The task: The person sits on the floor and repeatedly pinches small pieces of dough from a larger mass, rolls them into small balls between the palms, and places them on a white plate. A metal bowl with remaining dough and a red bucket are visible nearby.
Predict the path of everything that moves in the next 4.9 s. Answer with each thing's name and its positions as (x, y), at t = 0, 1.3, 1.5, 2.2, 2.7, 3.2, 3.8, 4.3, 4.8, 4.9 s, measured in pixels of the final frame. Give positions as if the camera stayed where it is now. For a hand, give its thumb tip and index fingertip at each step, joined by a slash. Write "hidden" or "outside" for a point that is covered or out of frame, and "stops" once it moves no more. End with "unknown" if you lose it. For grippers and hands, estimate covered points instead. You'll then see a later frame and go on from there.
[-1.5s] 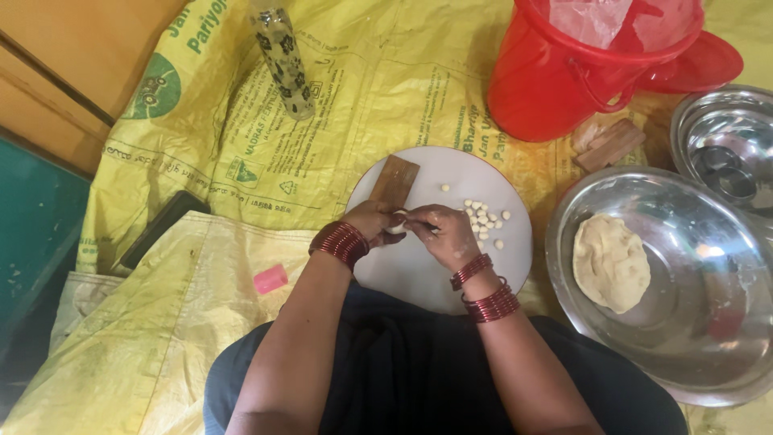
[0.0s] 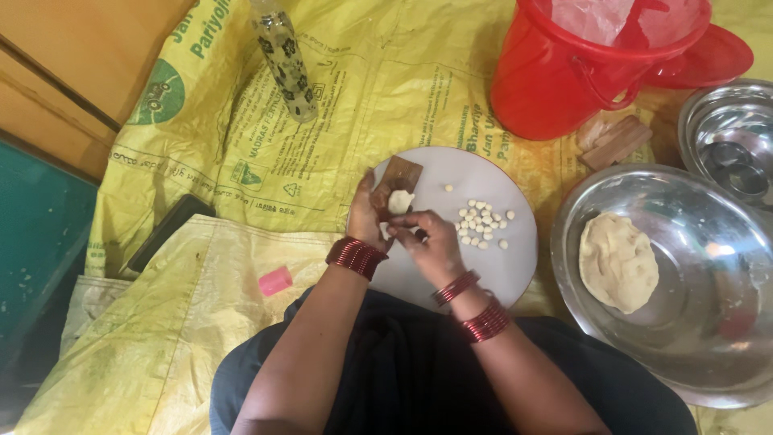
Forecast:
small lump of dough: (400, 201) (383, 186) (416, 203) (391, 200) (408, 211) (417, 219) (420, 208) (413, 211) (435, 226) (433, 230)
small dough ball: (385, 230) (392, 221) (393, 220) (399, 220) (495, 211) hidden hidden hidden hidden hidden
small dough ball: hidden hidden hidden hidden hidden hidden hidden hidden (410, 195) (388, 186)
left hand: (367, 172)/(404, 183) (312, 168)/(379, 154) (348, 178)/(398, 169) (357, 175)/(392, 173) (410, 209)/(412, 198) (413, 211)/(419, 207) (416, 209)/(420, 201) (417, 220)/(420, 205) (408, 208)/(426, 197) (399, 201)/(410, 192)
right hand: (391, 230)/(390, 221) (387, 260)/(372, 216) (405, 245)/(395, 193) (399, 229)/(399, 213) (500, 209)/(497, 201) (419, 233)/(414, 204) (431, 222)/(427, 201) (428, 218)/(429, 208) (443, 227)/(436, 227) (441, 237)/(432, 232)

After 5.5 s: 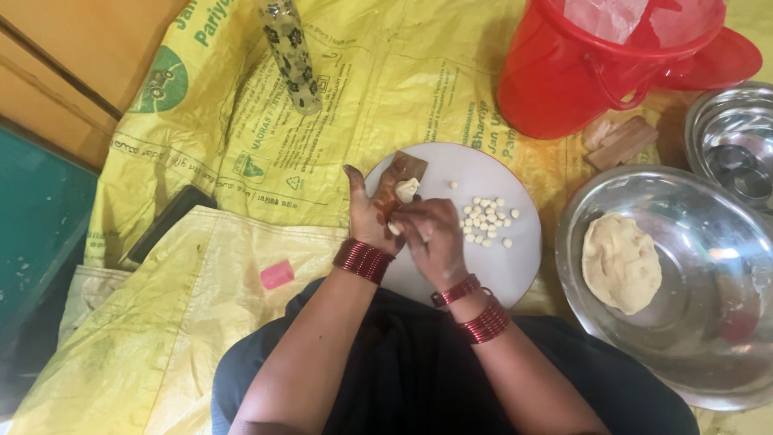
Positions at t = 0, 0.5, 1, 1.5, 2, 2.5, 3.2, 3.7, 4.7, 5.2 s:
small lump of dough: (407, 188) (421, 205) (416, 202) (415, 198) (402, 206) (414, 213) (420, 211) (415, 211) (418, 203) (410, 197)
left hand: (343, 170)/(403, 162) (356, 179)/(408, 166) (356, 179)/(406, 169) (354, 173)/(410, 163) (404, 191)/(404, 182) (416, 208)/(419, 202) (417, 202)/(421, 206) (430, 220)/(427, 209) (360, 169)/(416, 166) (346, 172)/(403, 168)
right hand: (401, 220)/(400, 215) (399, 254)/(397, 196) (395, 252)/(398, 194) (400, 245)/(396, 193) (435, 209)/(439, 201) (429, 224)/(424, 196) (427, 224)/(426, 203) (433, 208)/(431, 203) (390, 247)/(390, 197) (392, 233)/(389, 197)

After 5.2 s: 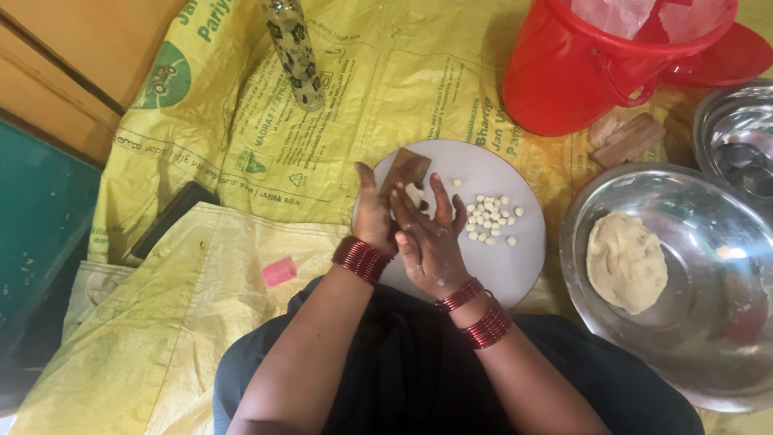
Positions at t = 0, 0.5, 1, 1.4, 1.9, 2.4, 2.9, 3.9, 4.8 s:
small lump of dough: (413, 193) (412, 216) (405, 223) (430, 218) (414, 214) (429, 263) (393, 181) (379, 191) (407, 220)
left hand: (349, 167)/(406, 164) (411, 222)/(418, 202) (414, 215)/(416, 214) (428, 220)/(435, 210) (418, 204)/(418, 204) (426, 255)/(435, 251) (353, 150)/(400, 151) (379, 166)/(379, 161) (418, 211)/(417, 210)
right hand: (396, 230)/(392, 193) (468, 225)/(470, 223) (415, 222)/(414, 207) (441, 208)/(437, 209) (427, 212)/(428, 203) (429, 212)/(433, 198) (400, 236)/(385, 217) (418, 217)/(422, 208) (420, 220)/(422, 211)

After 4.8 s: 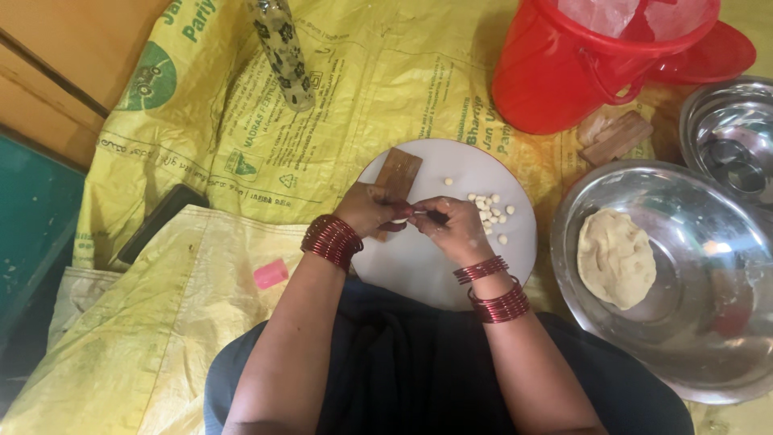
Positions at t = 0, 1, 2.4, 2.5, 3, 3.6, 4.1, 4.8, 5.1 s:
small lump of dough: (400, 220) (363, 175) (403, 196) (408, 201) (406, 212) (404, 202) (402, 194) (381, 189) (390, 192)
small dough ball: hidden hidden hidden hidden hidden (433, 202) (391, 217) (413, 211) (422, 208)
left hand: (410, 211)/(409, 210) (303, 153)/(362, 146) (402, 194)/(403, 187) (405, 200)/(404, 191) (408, 209)/(409, 202) (403, 202)/(415, 205) (353, 158)/(407, 159) (329, 161)/(381, 153) (387, 184)/(390, 163)
right hand: (412, 220)/(414, 211) (380, 255)/(359, 210) (461, 215)/(465, 210) (440, 208)/(438, 196) (415, 214)/(417, 205) (440, 203)/(438, 194) (398, 221)/(401, 211) (389, 240)/(367, 205) (420, 215)/(419, 208)

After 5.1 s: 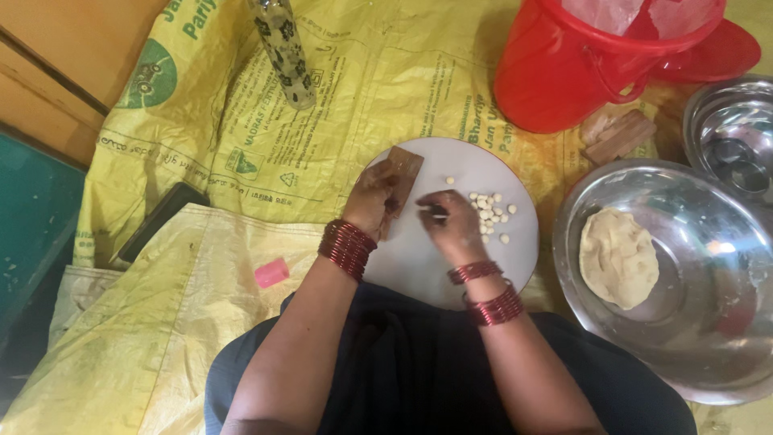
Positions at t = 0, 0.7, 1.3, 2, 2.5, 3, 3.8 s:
small lump of dough: (393, 192) (415, 201) hidden hidden hidden hidden hidden
small dough ball: hidden hidden hidden (421, 218) (421, 217) (420, 216) (376, 200)
left hand: (390, 184)/(393, 163) (410, 192)/(412, 190) (401, 244)/(396, 236) (400, 190)/(412, 185) (417, 203)/(413, 212) (412, 220)/(413, 222) (326, 152)/(388, 148)
right hand: (423, 215)/(421, 207) (410, 213)/(421, 188) (393, 246)/(390, 233) (426, 215)/(418, 213) (413, 215)/(419, 205) (428, 217)/(425, 211) (389, 246)/(385, 198)

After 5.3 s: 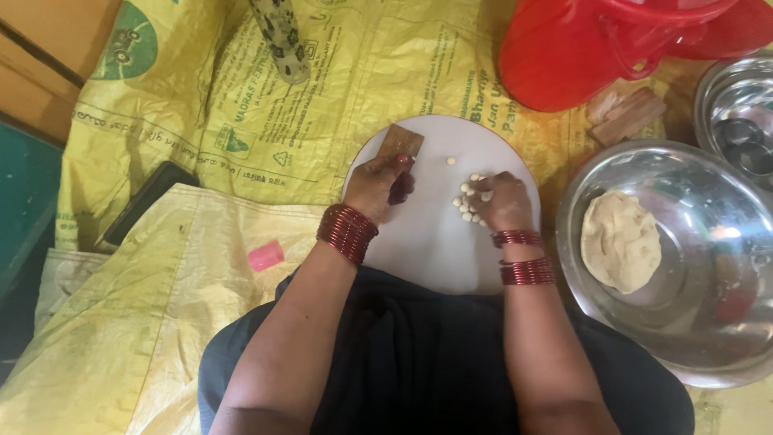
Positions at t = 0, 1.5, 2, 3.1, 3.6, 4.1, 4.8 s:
left hand: (406, 158)/(412, 166) (433, 193)/(436, 197) (416, 155)/(415, 168) (440, 202)/(443, 197) (442, 226)/(436, 232) (436, 235)/(426, 240) (416, 194)/(425, 198)
right hand: (473, 195)/(477, 189) (444, 194)/(444, 189) (540, 180)/(539, 170) (469, 219)/(474, 208) (438, 230)/(440, 221) (443, 242)/(440, 236) (501, 187)/(505, 183)

